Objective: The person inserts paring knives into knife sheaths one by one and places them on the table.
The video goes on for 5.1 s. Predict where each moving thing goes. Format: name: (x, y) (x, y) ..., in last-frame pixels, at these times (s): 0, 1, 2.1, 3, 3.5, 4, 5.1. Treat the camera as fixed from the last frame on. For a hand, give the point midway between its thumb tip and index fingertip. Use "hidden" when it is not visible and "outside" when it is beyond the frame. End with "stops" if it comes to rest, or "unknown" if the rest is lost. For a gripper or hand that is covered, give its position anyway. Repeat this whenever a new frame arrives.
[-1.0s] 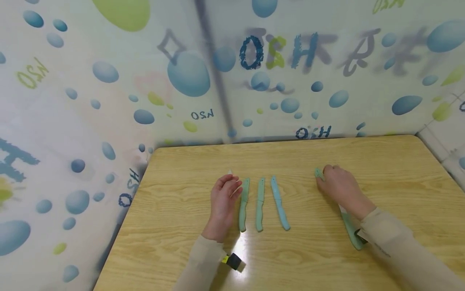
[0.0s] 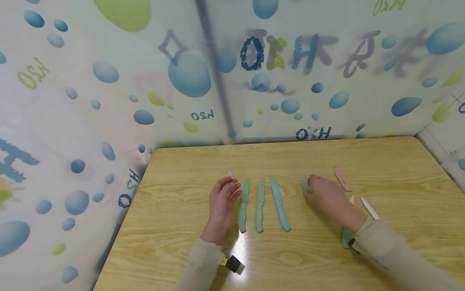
green knife sheath: (307, 186) (308, 192) (309, 197) (305, 181) (287, 177) (272, 176) (259, 181)
green-handled paring knife: (347, 230) (347, 230) (347, 230) (347, 230) (347, 230) (347, 230) (340, 213)
left hand: (229, 181) (277, 174) (305, 188) (299, 182) (288, 178) (275, 172) (260, 176)
right hand: (304, 189) (320, 188) (331, 192) (334, 194) (340, 208) (349, 218) (340, 219)

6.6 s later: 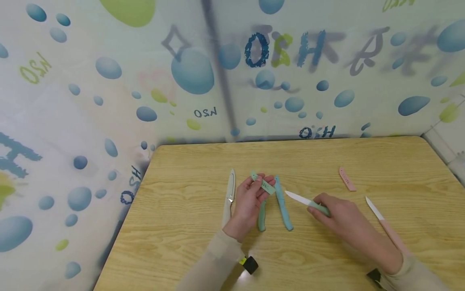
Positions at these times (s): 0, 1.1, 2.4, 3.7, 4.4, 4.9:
green knife sheath: (264, 184) (264, 186) (269, 188) (273, 190) (276, 192) (278, 193)
green-handled paring knife: (314, 205) (304, 206) (300, 206) stops
left hand: (259, 175) (259, 178) (264, 180) (268, 182) (272, 185) (275, 185)
right hand: (307, 208) (297, 209) (295, 209) stops

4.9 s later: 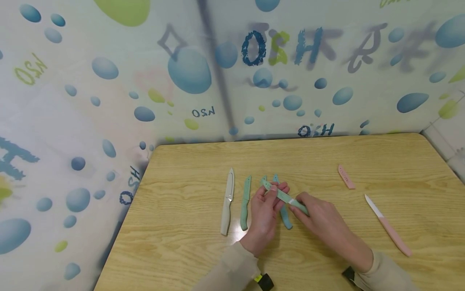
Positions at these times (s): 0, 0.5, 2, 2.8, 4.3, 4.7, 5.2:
green knife sheath: (276, 192) (278, 192) (286, 184) (291, 187) stops
left hand: (273, 184) (274, 185) (250, 177) (235, 179) (222, 177) (214, 176) (218, 176)
right hand: (290, 207) (291, 207) (295, 207) (295, 205) (333, 173) (345, 176) (342, 180)

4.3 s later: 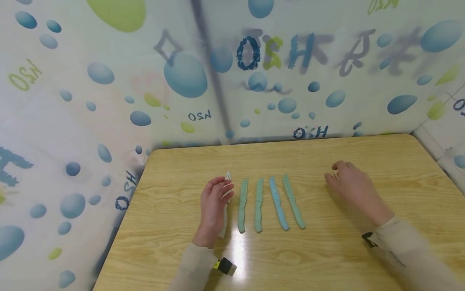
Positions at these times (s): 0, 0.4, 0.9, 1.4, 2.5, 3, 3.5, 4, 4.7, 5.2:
pink knife sheath: (340, 177) (340, 177) (338, 176) (322, 183) (318, 192) (318, 195) (315, 180) (292, 167) (256, 161) (253, 165)
pink-handled paring knife: (373, 212) (373, 212) (373, 212) (373, 212) (373, 212) (373, 212) (373, 212) (373, 212) (367, 216) (363, 214)
left hand: (219, 180) (211, 178) (215, 178) (234, 177) (315, 178) (311, 182) (307, 183) (292, 161) (254, 154) (250, 158)
right hand: (327, 174) (339, 176) (336, 181) (323, 191) (344, 196) (359, 199) (362, 199) (371, 211) (375, 226) (371, 222)

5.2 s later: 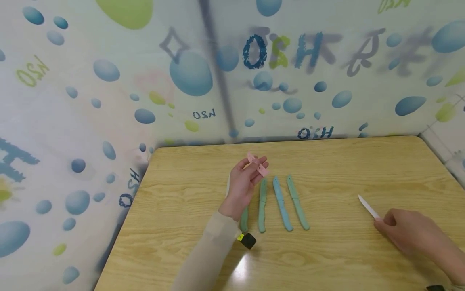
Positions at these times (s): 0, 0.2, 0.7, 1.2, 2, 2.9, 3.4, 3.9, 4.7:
pink knife sheath: (258, 165) (256, 166) (258, 172) (262, 179) (267, 183) (270, 185) (271, 186) (274, 188) (276, 189)
pink-handled paring knife: (379, 220) (378, 214) (362, 209) (341, 205) (322, 204) (313, 204) (311, 205) (310, 205) (306, 206)
left hand: (255, 158) (253, 159) (254, 166) (258, 169) (261, 174) (264, 176) (265, 177) (267, 180) (269, 181)
right hand: (376, 225) (374, 218) (355, 212) (333, 208) (312, 209) (304, 208) (302, 208) (299, 208) (297, 210)

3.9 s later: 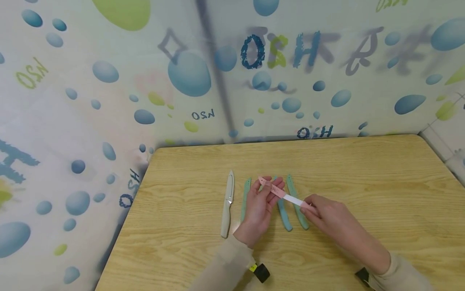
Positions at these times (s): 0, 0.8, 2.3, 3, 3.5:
pink knife sheath: (272, 188) (274, 189) (277, 191) (280, 191) (282, 192)
left hand: (266, 179) (268, 180) (272, 182) (276, 184) (278, 185)

